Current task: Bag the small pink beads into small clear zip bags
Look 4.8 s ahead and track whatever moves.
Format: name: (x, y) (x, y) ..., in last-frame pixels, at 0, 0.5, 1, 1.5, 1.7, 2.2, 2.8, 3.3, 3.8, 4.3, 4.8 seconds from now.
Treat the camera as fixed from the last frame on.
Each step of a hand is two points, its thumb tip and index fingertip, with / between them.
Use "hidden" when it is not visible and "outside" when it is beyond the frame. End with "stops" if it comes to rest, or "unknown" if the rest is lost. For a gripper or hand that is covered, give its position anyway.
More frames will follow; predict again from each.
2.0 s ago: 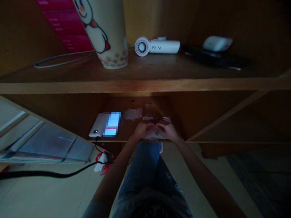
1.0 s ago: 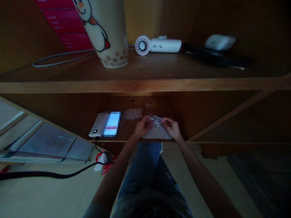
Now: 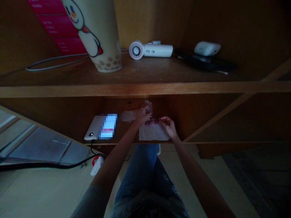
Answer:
small clear zip bag: hidden hidden hidden (133, 114) (143, 118) (151, 124) stops
left hand: (150, 113)/(149, 106) (143, 111)/(144, 104) (127, 121)/(133, 112) (133, 122)/(136, 112) (142, 124)/(145, 116) (151, 131)/(151, 121) (151, 131)/(150, 121) (151, 130)/(148, 122) stops
right hand: (160, 121)/(160, 120) (160, 120)/(160, 121) (160, 120)/(160, 121) (160, 120)/(160, 121) (160, 120)/(160, 121) (161, 124)/(160, 119) (161, 125)/(159, 120) (159, 124)/(158, 120) (155, 127)/(155, 124) (159, 123)/(158, 121) (159, 124)/(157, 121)

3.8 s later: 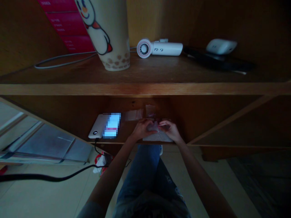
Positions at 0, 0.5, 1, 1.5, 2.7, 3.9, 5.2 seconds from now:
small clear zip bag: (154, 126) (153, 126) (153, 125) (153, 125) (152, 124) (151, 117) (155, 124)
left hand: (156, 132)/(153, 124) (156, 131)/(152, 125) (155, 131)/(151, 123) (155, 131)/(152, 124) (154, 128)/(150, 122) (148, 118)/(149, 114) (160, 127)/(158, 118)

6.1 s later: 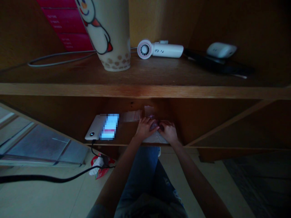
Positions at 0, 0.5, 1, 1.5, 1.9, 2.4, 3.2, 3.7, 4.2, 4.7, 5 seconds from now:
right hand: (159, 128)/(159, 126) (161, 125)/(160, 125) (160, 127)/(158, 128) (159, 128)/(156, 127) (161, 126)/(158, 125) (164, 124)/(162, 123) (160, 126)/(158, 126) stops

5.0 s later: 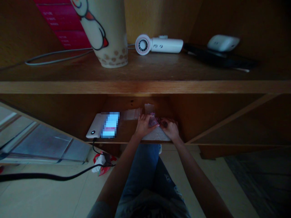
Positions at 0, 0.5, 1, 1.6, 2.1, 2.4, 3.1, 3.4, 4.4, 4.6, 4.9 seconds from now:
left hand: (158, 126)/(153, 118) (159, 128)/(155, 120) (160, 128)/(156, 120) (155, 122)/(149, 114) (146, 115)/(148, 117) (145, 115)/(146, 119) (149, 119)/(149, 120) (148, 119)/(149, 123) (148, 117)/(150, 120) (148, 118)/(150, 120) (146, 115)/(148, 118)
right hand: (161, 124)/(161, 123) (161, 123)/(160, 123) (162, 122)/(161, 123) (154, 119)/(152, 120) (156, 118)/(154, 114) (155, 118)/(154, 112) (151, 119)/(152, 111) (151, 119)/(150, 110) (152, 116)/(150, 109) (152, 116)/(151, 109) (151, 121)/(152, 111)

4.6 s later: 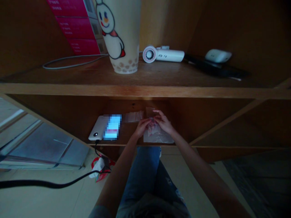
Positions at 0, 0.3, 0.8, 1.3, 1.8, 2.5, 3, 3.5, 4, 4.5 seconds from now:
small clear zip bag: (152, 126) (151, 122) (152, 111) stops
small clear zip bag: hidden hidden hidden hidden hidden (137, 115) (155, 126) stops
left hand: (151, 120)/(152, 122) (148, 118)/(150, 121) (153, 123)/(154, 127) (150, 122)/(150, 124) (137, 118)/(136, 109) (137, 120)/(138, 108) (158, 134)/(160, 122) stops
right hand: (154, 118)/(153, 112) (154, 124)/(154, 114) (155, 111)/(155, 106) (157, 113)/(158, 109) (166, 124)/(163, 123) (162, 127)/(162, 128) stops

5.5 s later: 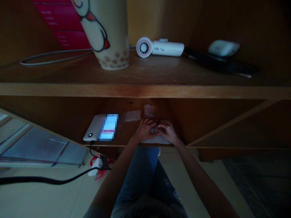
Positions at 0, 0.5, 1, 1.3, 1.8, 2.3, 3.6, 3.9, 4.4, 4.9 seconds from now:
left hand: (159, 135)/(158, 124) (157, 130)/(157, 124) stops

